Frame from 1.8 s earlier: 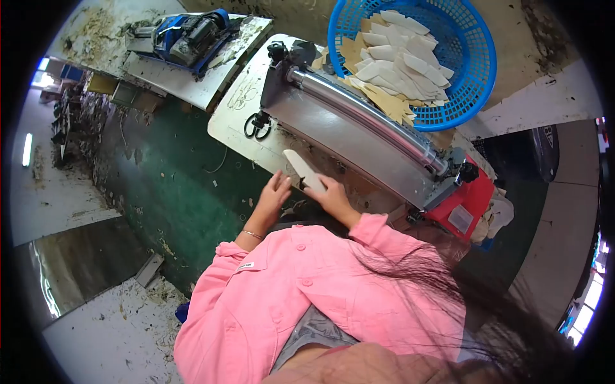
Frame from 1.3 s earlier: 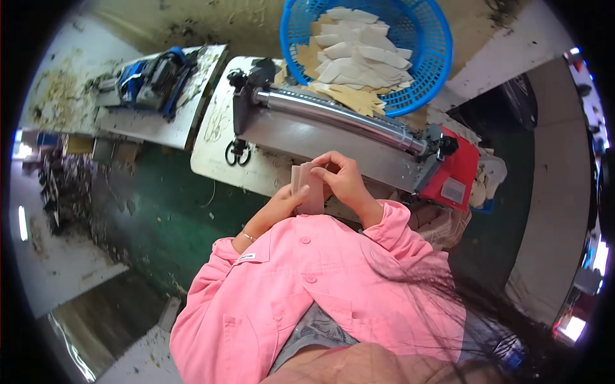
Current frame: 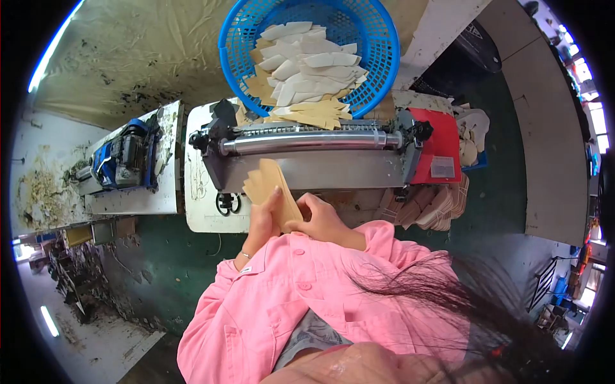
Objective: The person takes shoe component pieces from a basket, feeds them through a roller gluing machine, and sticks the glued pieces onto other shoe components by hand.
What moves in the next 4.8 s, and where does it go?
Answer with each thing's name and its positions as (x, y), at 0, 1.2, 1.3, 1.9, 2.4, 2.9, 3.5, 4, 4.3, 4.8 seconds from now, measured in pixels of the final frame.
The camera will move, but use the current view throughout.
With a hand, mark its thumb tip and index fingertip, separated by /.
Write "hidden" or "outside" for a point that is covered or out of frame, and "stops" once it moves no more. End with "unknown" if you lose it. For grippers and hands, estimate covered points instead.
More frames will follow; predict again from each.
stack of tan shoe pieces: (274, 192) (271, 195) (273, 191) (281, 186) (278, 204) (279, 201) (282, 205) (276, 202) (281, 199) (284, 200)
tan shoe piece: hidden hidden hidden hidden (284, 184) (293, 171) hidden hidden hidden hidden
tan shoe piece: hidden hidden hidden hidden hidden hidden hidden (294, 191) (309, 156) (309, 156)
right hand: (294, 216)/(299, 208) (324, 158)/(322, 164) (313, 173)/(314, 180) (302, 198)/(307, 200) (302, 197)/(309, 202) (312, 179)/(311, 193) (320, 157)/(322, 167) (310, 198)/(314, 203) (307, 189)/(315, 198) (305, 199)/(310, 205)

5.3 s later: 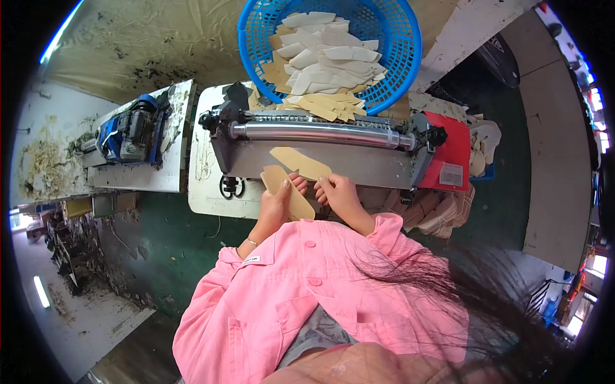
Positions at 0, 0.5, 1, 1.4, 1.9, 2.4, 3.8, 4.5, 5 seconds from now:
left hand: (286, 179)/(293, 174) (290, 178)/(291, 178) (283, 180)/(291, 181) (286, 180)/(295, 174) (288, 177)/(298, 171) (289, 177)/(302, 172) (300, 182)/(299, 182) (287, 179)/(286, 177) (291, 178)/(291, 178)
right hand: (318, 180)/(317, 188) (300, 206)/(307, 200) (305, 201)/(314, 203) (333, 155)/(333, 169) (306, 206)/(314, 202) (314, 197)/(320, 197) (310, 204)/(315, 202) (314, 188)/(320, 193) (307, 196)/(311, 194)

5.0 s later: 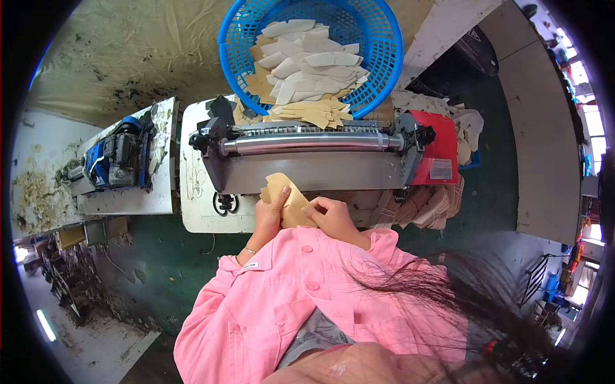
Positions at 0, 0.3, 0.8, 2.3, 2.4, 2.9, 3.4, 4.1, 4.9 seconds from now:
stack of tan shoe pieces: (289, 201) (274, 206) (283, 205) (270, 205) (268, 205) (257, 207) (258, 208) (259, 207) (267, 210)
pile of glued tan shoe pieces: (313, 112) (313, 112) (313, 112) (313, 112) (304, 116) (320, 117) (314, 115) (309, 114) (344, 41)
left hand: (288, 191)/(286, 190) (263, 194)/(262, 190) (276, 187)/(278, 186) (260, 195)/(261, 192) (256, 194)/(258, 192) (244, 198)/(247, 196) (246, 199)/(248, 196) (247, 198)/(249, 195) (255, 202)/(256, 198)
right hand: (306, 207)/(309, 204) (320, 166)/(321, 175) (310, 191)/(312, 194) (318, 118)/(328, 122) (299, 110)/(308, 100) (322, 115)/(332, 104) (314, 109)/(329, 115) (315, 106)/(318, 103) (364, 65)/(373, 61)

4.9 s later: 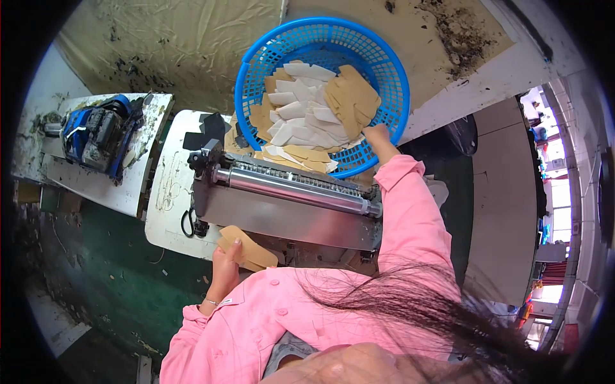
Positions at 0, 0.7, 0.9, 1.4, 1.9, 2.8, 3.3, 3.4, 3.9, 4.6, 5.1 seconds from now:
stack of tan shoe pieces: (248, 250) (263, 250) (272, 251) (277, 243) (263, 248) (265, 245) (264, 243) (261, 243) (250, 242) (270, 244) (265, 245)
tan shoe piece: hidden (284, 231) (303, 213) hidden hidden hidden hidden hidden hidden hidden hidden
tan shoe piece: hidden hidden hidden hidden hidden hidden (275, 247) (274, 246) (289, 216) (293, 171) hidden
left hand: (238, 240)/(237, 234) (250, 232)/(257, 228) (264, 237)/(268, 229) (277, 226)/(275, 225) (259, 234)/(259, 230) (263, 234)/(262, 228) (263, 227)/(261, 225) (262, 227)/(259, 225) (236, 229)/(236, 228) (265, 228)/(267, 222) (258, 229)/(260, 222)
right hand: (364, 129)/(372, 127) (301, 245)/(302, 255) (308, 217)/(305, 229) (288, 257)/(290, 254) (297, 233)/(298, 237) (284, 252)/(284, 256) (282, 260)/(282, 256) (284, 256)/(285, 254) (302, 216)/(299, 224) (282, 254)/(286, 253) (291, 250)/(289, 249)

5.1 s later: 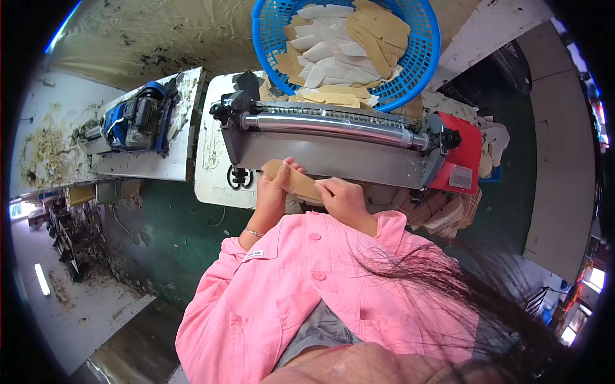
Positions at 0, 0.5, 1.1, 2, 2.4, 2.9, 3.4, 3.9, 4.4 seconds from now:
stack of tan shoe pieces: (294, 182) (280, 189) (303, 177) hidden hidden hidden hidden hidden hidden
tan shoe piece: hidden hidden hidden hidden hidden (338, 69) (292, 171) (304, 183) (325, 172)
left hand: (286, 165)/(291, 160) (257, 170)/(266, 162) (313, 206)/(293, 160) (256, 190)/(261, 182) (266, 183)/(272, 175) (271, 192)/(277, 185) (285, 157)/(293, 152) (300, 165)/(304, 167) (277, 71)/(272, 66)
right hand: (320, 185)/(320, 184) (325, 167)/(327, 176) (311, 181)/(306, 190) (339, 94)/(341, 92) (357, 70)/(358, 68) (354, 69)/(355, 68) (319, 186)/(322, 183) (324, 190)/(328, 193) (342, 180)/(341, 182)

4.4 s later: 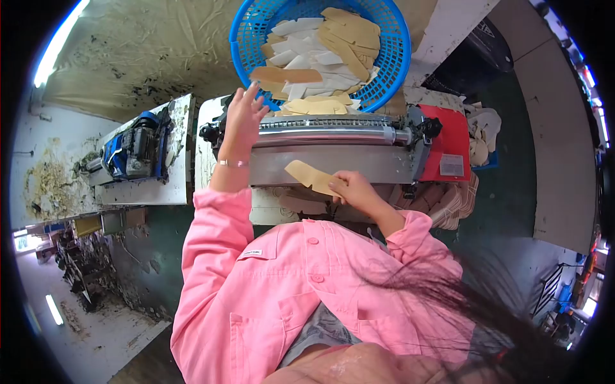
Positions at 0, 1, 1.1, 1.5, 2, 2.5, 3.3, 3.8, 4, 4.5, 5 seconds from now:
stack of tan shoe pieces: hidden (296, 201) (297, 201) (289, 211) (278, 208) (282, 205) (289, 196) (283, 193) (283, 206) (290, 193) (289, 193)
tan shoe piece: hidden hidden hidden hidden hidden hidden hidden hidden (299, 182) (308, 111) hidden
left hand: (255, 89)/(251, 85) (286, 219)/(287, 214) (285, 220)/(287, 215) (282, 212)/(285, 204) (271, 195)/(278, 186) (272, 191)/(283, 187) (282, 187)/(287, 183) (274, 186)/(283, 175) (273, 190)/(277, 184) (287, 180)/(290, 177) (278, 185)/(281, 180)
right hand: (330, 184)/(330, 186) (308, 215)/(309, 195) (309, 215)/(310, 196) (298, 231)/(301, 208) (332, 186)/(332, 182) (311, 180)/(313, 168) (309, 199)/(312, 190) (305, 195)/(310, 193) (317, 176)/(321, 179) (304, 197)/(313, 198) (315, 158)/(318, 167)

